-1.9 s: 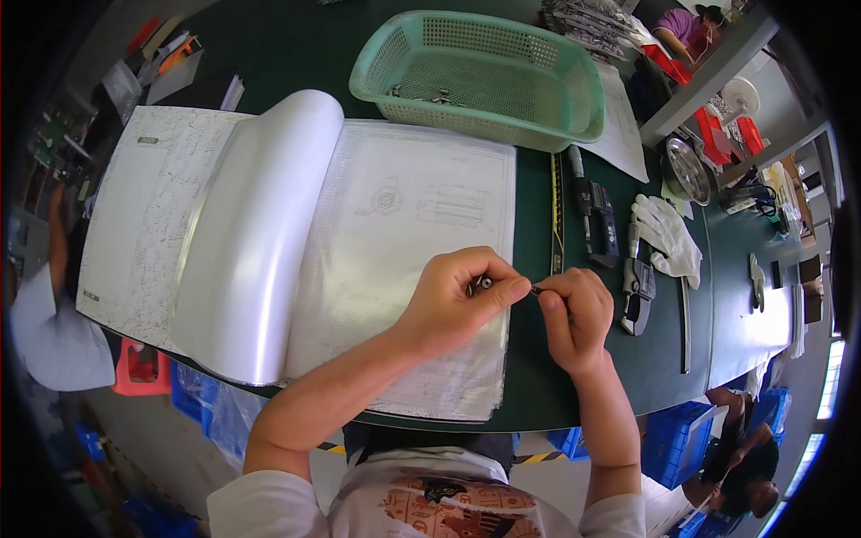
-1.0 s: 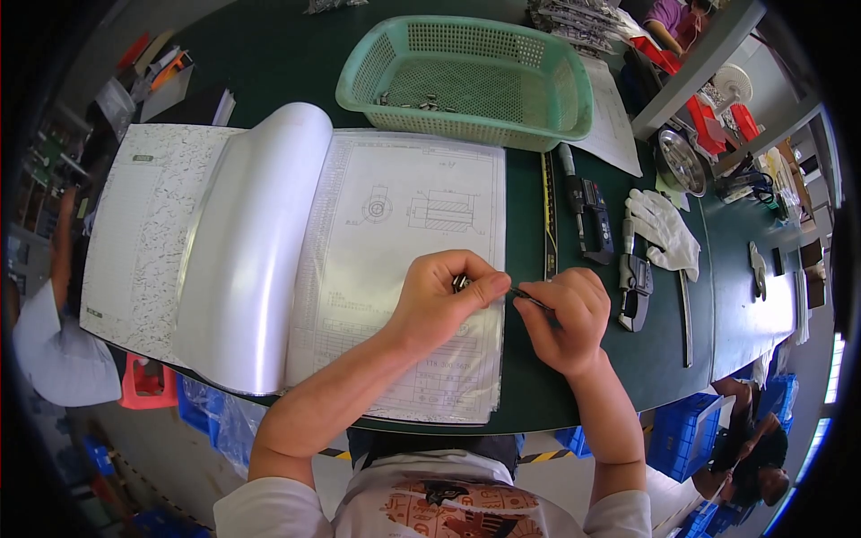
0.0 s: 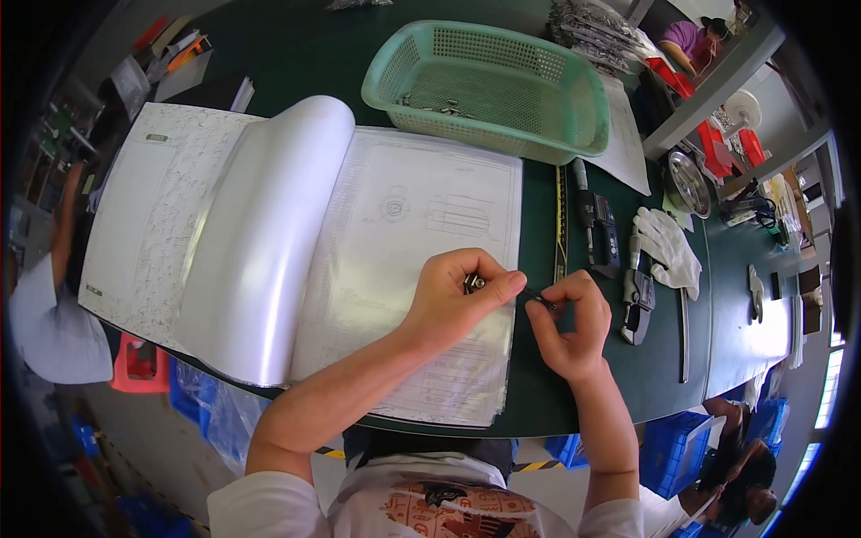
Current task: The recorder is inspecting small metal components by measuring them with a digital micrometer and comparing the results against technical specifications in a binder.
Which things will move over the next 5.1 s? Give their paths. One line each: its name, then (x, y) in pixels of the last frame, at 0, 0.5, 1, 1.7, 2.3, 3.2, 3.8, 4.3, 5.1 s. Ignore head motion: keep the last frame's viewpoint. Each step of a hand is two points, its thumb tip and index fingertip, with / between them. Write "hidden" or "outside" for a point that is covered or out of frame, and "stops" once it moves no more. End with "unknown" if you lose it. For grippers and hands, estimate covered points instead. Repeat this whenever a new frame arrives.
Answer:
handful of small metal sleeves: (475, 282) (479, 282) (483, 283) (484, 280) (489, 293) (502, 270) stops
thin black gauge pin: (537, 299) (541, 297) (541, 297) (550, 291) (551, 287) (553, 280) (560, 281) (555, 284) (554, 288)
left hand: (518, 281)/(505, 292) (525, 281)/(511, 292) (528, 285)/(515, 292) (526, 281)/(516, 287) (529, 311)/(524, 302) (538, 272)/(525, 276) stops
right hand: (540, 300)/(548, 297) (546, 298)/(551, 297) (538, 302)/(548, 295) (547, 294)/(554, 293) (537, 295)/(536, 290) (563, 284)/(545, 289) (551, 282)/(560, 276) (559, 282)/(561, 267) (544, 288)/(545, 275)

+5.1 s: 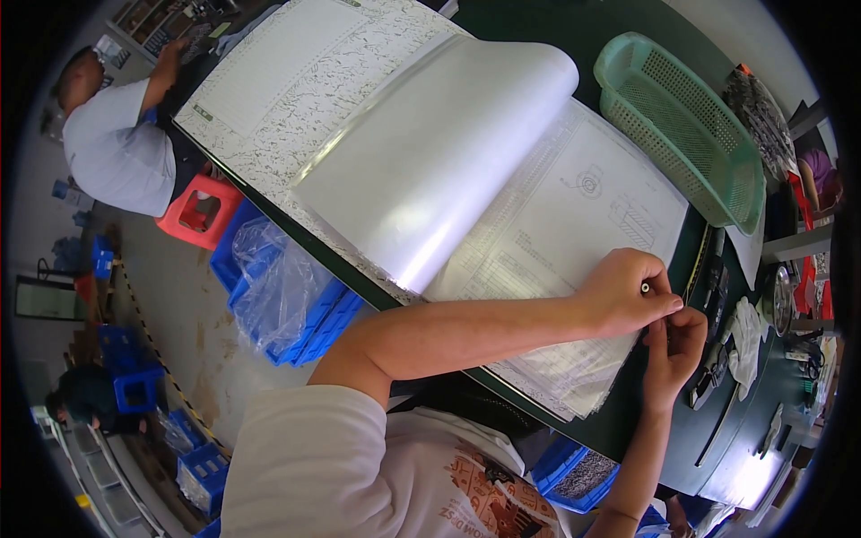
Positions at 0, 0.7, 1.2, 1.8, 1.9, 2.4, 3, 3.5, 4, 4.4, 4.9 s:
left hand: (673, 305)/(657, 304) (674, 308)/(659, 306) (673, 305)/(655, 306) (669, 297)/(647, 306) (667, 294)/(644, 303) (663, 295)/(643, 301) (671, 296)/(648, 303) (673, 297)/(649, 301) (674, 284)/(652, 291) (662, 268)/(649, 268) (661, 243)/(657, 234)
right hand: (662, 320)/(664, 310) (673, 321)/(668, 318) (676, 323)/(672, 319) (665, 318)/(658, 317) (660, 316)/(665, 312) (652, 320)/(660, 317) (663, 313)/(668, 310) (667, 312)/(674, 307) (667, 303)/(662, 299) (667, 301)/(675, 304) (667, 309)/(670, 302)

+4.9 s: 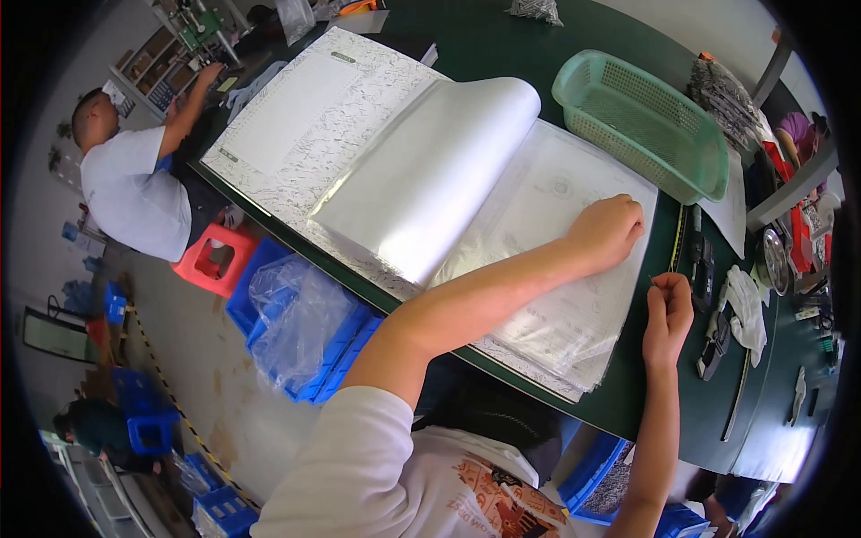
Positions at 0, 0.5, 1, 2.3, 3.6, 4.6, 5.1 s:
handful of small metal sleeves: hidden (632, 249) (621, 260) (625, 260) (618, 255) stops
thin black gauge pin: hidden (663, 287) (659, 293) (656, 295) (652, 298) stops
left hand: (639, 232)/(634, 225) (654, 266)/(656, 260) (643, 283)/(650, 276) (647, 286)/(650, 276) (651, 277)/(638, 273) (649, 274)/(623, 271) (649, 274)/(624, 272)
right hand: (655, 290)/(657, 283) (662, 298)/(669, 288) (658, 296)/(663, 288) (661, 303)/(670, 300) (648, 303)/(655, 303) (650, 304)/(651, 305) (644, 303)/(655, 297)

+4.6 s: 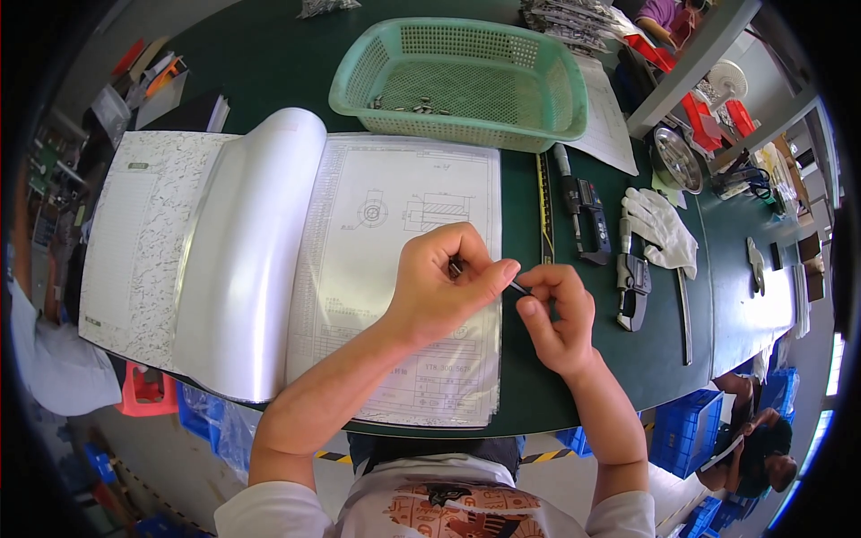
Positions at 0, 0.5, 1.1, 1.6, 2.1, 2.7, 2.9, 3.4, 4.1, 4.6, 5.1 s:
thin black gauge pin: (519, 288) (524, 287) (524, 289) (521, 289) (518, 294) (509, 295) (511, 299) (515, 295) (504, 288) stops
left hand: (510, 271)/(476, 281) (511, 271)/(477, 280) (512, 272)/(479, 281) (512, 270)/(478, 280) (505, 270)/(475, 281) (497, 263)/(461, 286) (495, 260)/(458, 286) (496, 257)/(460, 283) (493, 250)/(472, 281) (495, 264)/(480, 279) (497, 255)/(466, 284)
right hand: (529, 294)/(532, 293) (522, 294)/(534, 281) (528, 294)/(531, 293) (527, 293)/(529, 292) (516, 302)/(524, 298) (520, 299)/(523, 300) (520, 298)/(523, 298) (508, 303)/(523, 300) (509, 303)/(514, 301) (511, 301)/(510, 307) (507, 300)/(516, 295)

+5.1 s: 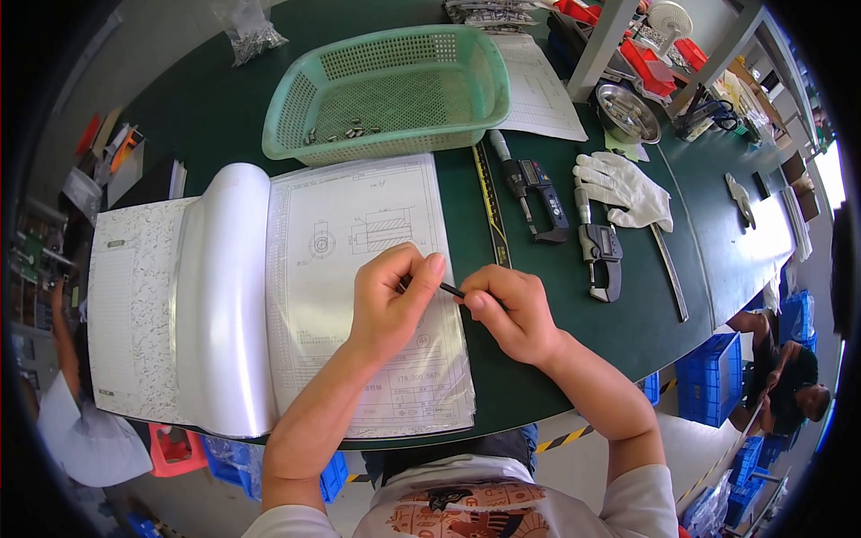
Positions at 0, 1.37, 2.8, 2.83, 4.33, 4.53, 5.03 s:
handful of small metal sleeves: (404, 282) (425, 292) hidden hidden (357, 252) (339, 271) (314, 262)
thin black gauge pin: (453, 291) (479, 295) hidden hidden (591, 199) hidden hidden
left hand: (438, 260)/(417, 294) (461, 271)/(439, 292) (461, 268)/(440, 287) (461, 267)/(439, 287) (355, 216)/(361, 241) (328, 235)/(335, 254) (301, 228)/(309, 247)
right hand: (461, 301)/(470, 294) (463, 297)/(464, 279) (466, 300)/(468, 274) (469, 302)/(471, 276) (584, 206)/(592, 196) (625, 187)/(633, 180) outside/(665, 504)

